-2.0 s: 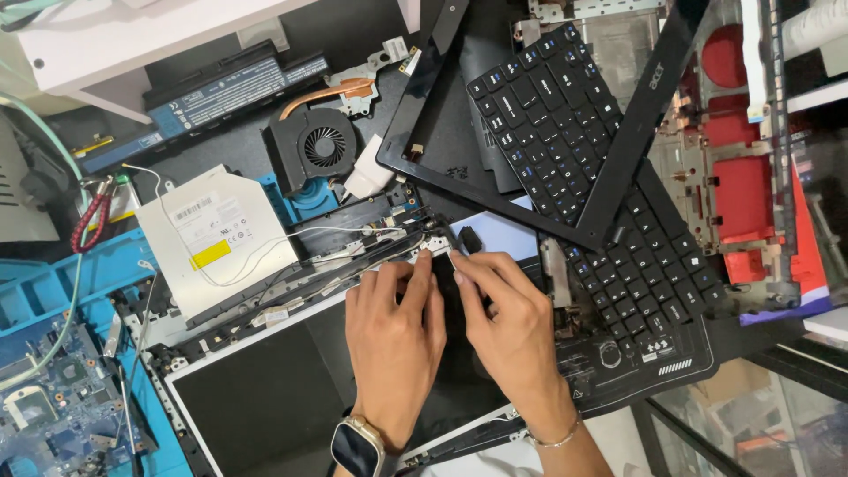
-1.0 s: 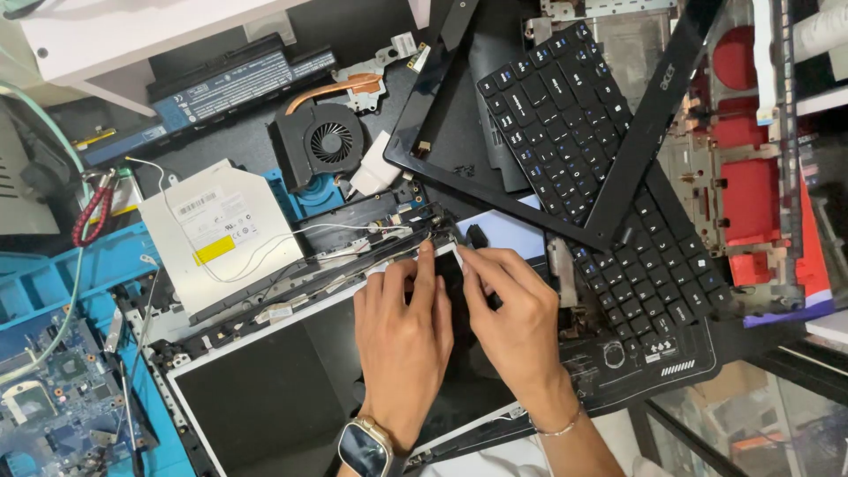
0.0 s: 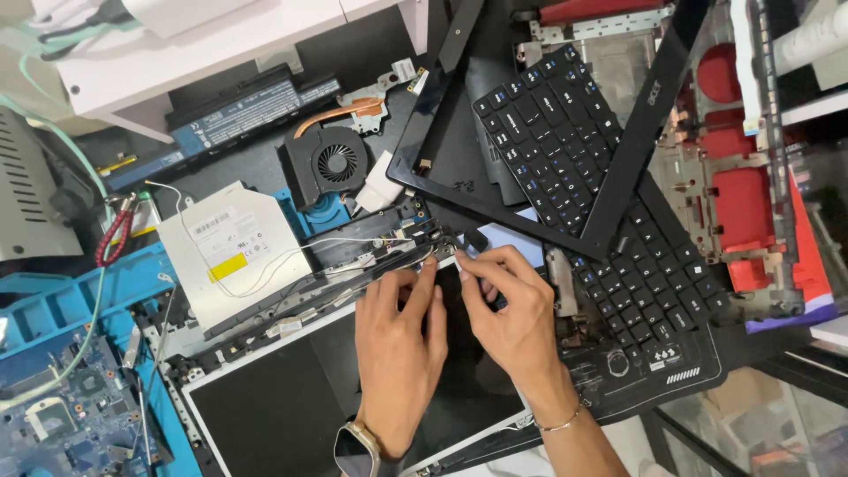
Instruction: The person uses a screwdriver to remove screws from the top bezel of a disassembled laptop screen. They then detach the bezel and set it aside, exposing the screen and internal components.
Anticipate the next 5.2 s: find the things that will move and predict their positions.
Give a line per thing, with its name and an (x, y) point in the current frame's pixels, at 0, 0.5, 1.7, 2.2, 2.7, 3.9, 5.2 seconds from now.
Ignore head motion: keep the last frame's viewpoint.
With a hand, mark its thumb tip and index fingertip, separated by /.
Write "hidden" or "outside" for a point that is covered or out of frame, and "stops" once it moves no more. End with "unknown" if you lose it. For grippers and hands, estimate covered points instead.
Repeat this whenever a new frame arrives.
black-handled screwdriver: (147, 450) (147, 450) (147, 450) (147, 450) (147, 450) (120, 456) (84, 469)
left hand: (439, 297)/(433, 260) (437, 294)/(433, 257) (443, 287)/(433, 256) (437, 299)/(426, 257) (255, 397)/(239, 368) (125, 457)/(127, 467) (87, 453)/outside
right hand: (468, 274)/(461, 253) (472, 275)/(459, 253) (472, 275)/(456, 247) (462, 292)/(444, 250) (455, 311)/(430, 256) (427, 316)/(429, 257) (424, 312)/(423, 258)

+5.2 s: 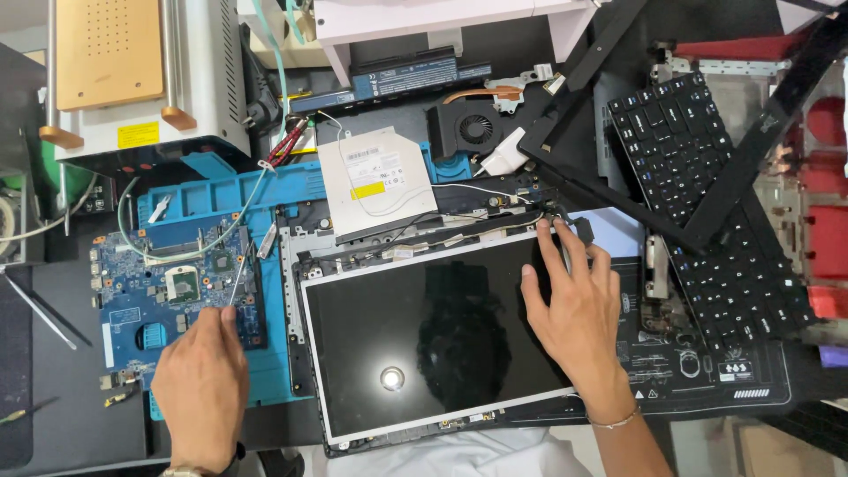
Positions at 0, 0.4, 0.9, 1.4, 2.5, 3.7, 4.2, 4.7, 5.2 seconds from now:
black-handled screwdriver: (223, 325) (224, 321) (227, 297) (227, 283) (241, 255) (245, 227) (250, 225) (434, 204) (493, 178)
left hand: (229, 312)/(221, 337) (232, 312)/(219, 335) (233, 290)/(219, 311) (232, 278)/(216, 299) (260, 252)/(234, 265) (250, 205)/(243, 213) (248, 203)/(235, 209) (438, 223)/(458, 186) (505, 185)/(525, 158)
right hand: (529, 271)/(541, 223) (528, 271)/(542, 223) (529, 273)/(544, 225) (531, 273)/(546, 225) (533, 272)/(548, 224) (534, 272)/(549, 224) (537, 270)/(554, 221) (539, 268)/(553, 222) (547, 265)/(564, 216)

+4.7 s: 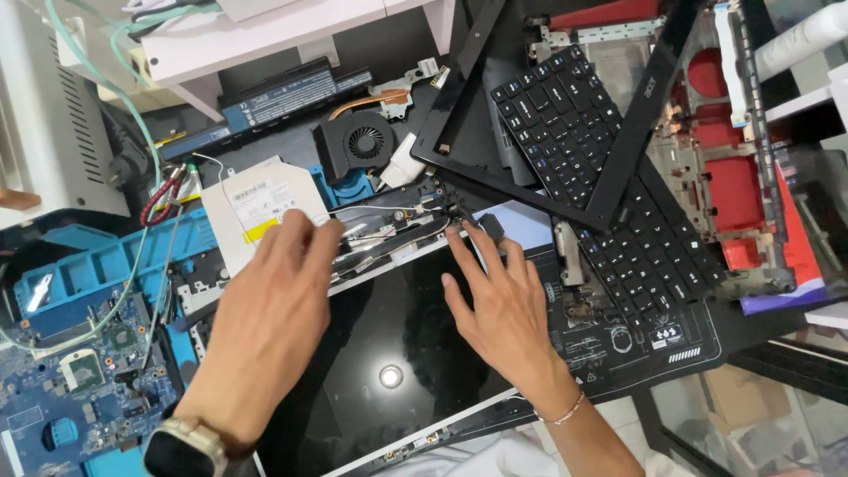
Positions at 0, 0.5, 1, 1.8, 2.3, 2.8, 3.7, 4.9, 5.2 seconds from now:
black-handled screwdriver: (298, 252) (372, 200) (407, 153) (352, 189) (337, 275) (329, 281) (327, 286) (330, 278) (286, 274)
left hand: (308, 270)/(319, 228) (384, 207)/(399, 174) (425, 147)/(428, 133) (340, 221)/(382, 153) (312, 312)/(350, 258) (321, 308)/(342, 271) (319, 312)/(346, 270) (344, 298)/(365, 256) (319, 296)/(336, 252)
right hand: (449, 279)/(452, 229) (456, 275)/(461, 222) (458, 273)/(465, 223) (462, 265)/(468, 228) (445, 271)/(454, 252) (447, 272)/(447, 264) (444, 275)/(448, 267) (445, 272)/(446, 268) (437, 276)/(448, 245)

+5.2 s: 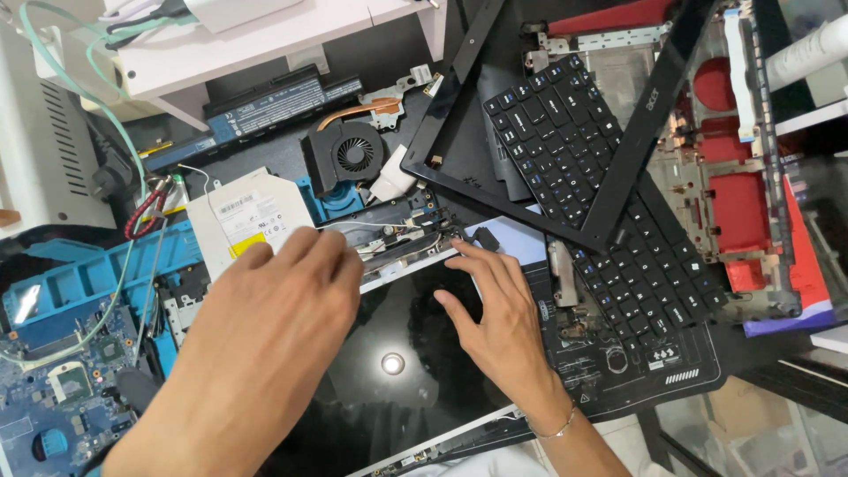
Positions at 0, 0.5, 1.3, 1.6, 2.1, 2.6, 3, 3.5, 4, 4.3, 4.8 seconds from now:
black-handled screwdriver: (285, 298) (330, 260) (365, 244) (364, 275) (393, 268) (385, 270) (393, 276) (403, 271) (412, 251) (326, 287) (325, 341)
left hand: (318, 320)/(336, 274) (340, 295)/(368, 239) (383, 280)/(406, 245) (431, 273)/(435, 238) (448, 273)/(432, 260) (460, 264)/(446, 247) (477, 260)/(458, 252) (463, 261)/(435, 265) (453, 261)/(432, 271) (358, 290)/(358, 275) (333, 343)/(318, 344)
right hand: (441, 294)/(453, 263) (440, 296)/(452, 247) (443, 297)/(451, 246) (452, 305)/(457, 257) (455, 302)/(464, 271) (460, 304)/(464, 268) (460, 300)/(465, 262) (466, 296)/(470, 258) (457, 291)/(468, 263) (461, 292)/(455, 274) (453, 292)/(448, 275)

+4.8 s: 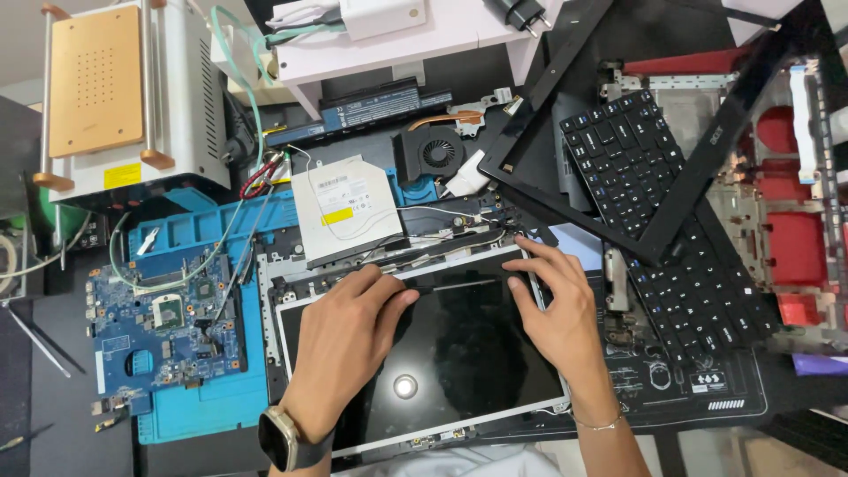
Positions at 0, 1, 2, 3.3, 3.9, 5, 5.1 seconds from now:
black-handled screwdriver: (404, 293) (398, 303) (395, 301) (401, 274) (448, 227) (545, 221) (556, 218)
left hand: (412, 295)/(397, 295) (395, 303)/(385, 311) (393, 301)/(383, 305) (410, 282)/(400, 276) (480, 238)/(459, 242) (542, 231)/(536, 226) (556, 232)/(556, 220)
right hand: (512, 281)/(510, 265) (505, 286)/(510, 276) (505, 284)/(509, 275) (515, 283)/(519, 252) (517, 278)/(531, 245) (523, 280)/(541, 250) (521, 280)/(540, 253)

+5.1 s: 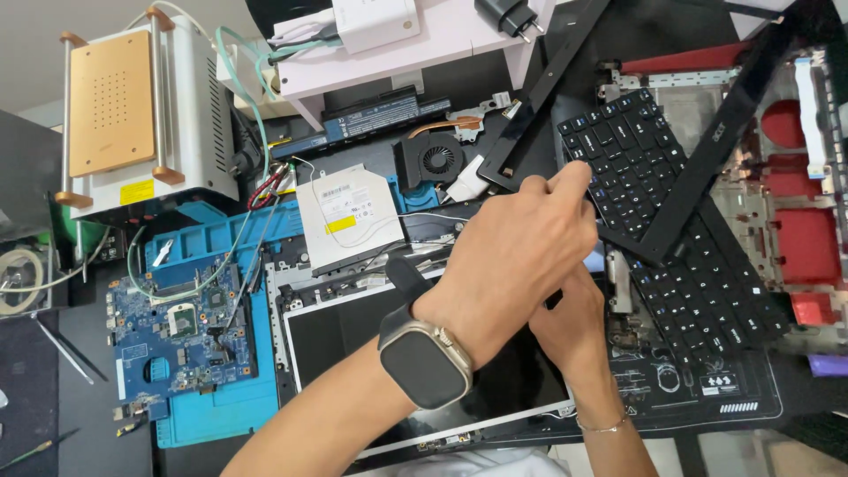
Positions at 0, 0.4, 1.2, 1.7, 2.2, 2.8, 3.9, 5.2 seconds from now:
black-handled screwdriver: (543, 223) (544, 224) (534, 214) (534, 213) (543, 210) (548, 214) (439, 232) (362, 343)
left hand: (543, 236)/(543, 224) (552, 236)/(544, 230) (531, 219)/(527, 197) (548, 232)/(544, 220) (542, 221)/(533, 208) (543, 231)/(532, 219) (450, 245)/(454, 232) (342, 359)/(342, 358)
right hand: (518, 284)/(536, 256) (512, 288)/(535, 255) (512, 288)/(537, 252) (513, 287)/(535, 251) (513, 287)/(535, 252) (518, 289)/(534, 259) (518, 280)/(534, 250) (538, 257)/(546, 213)

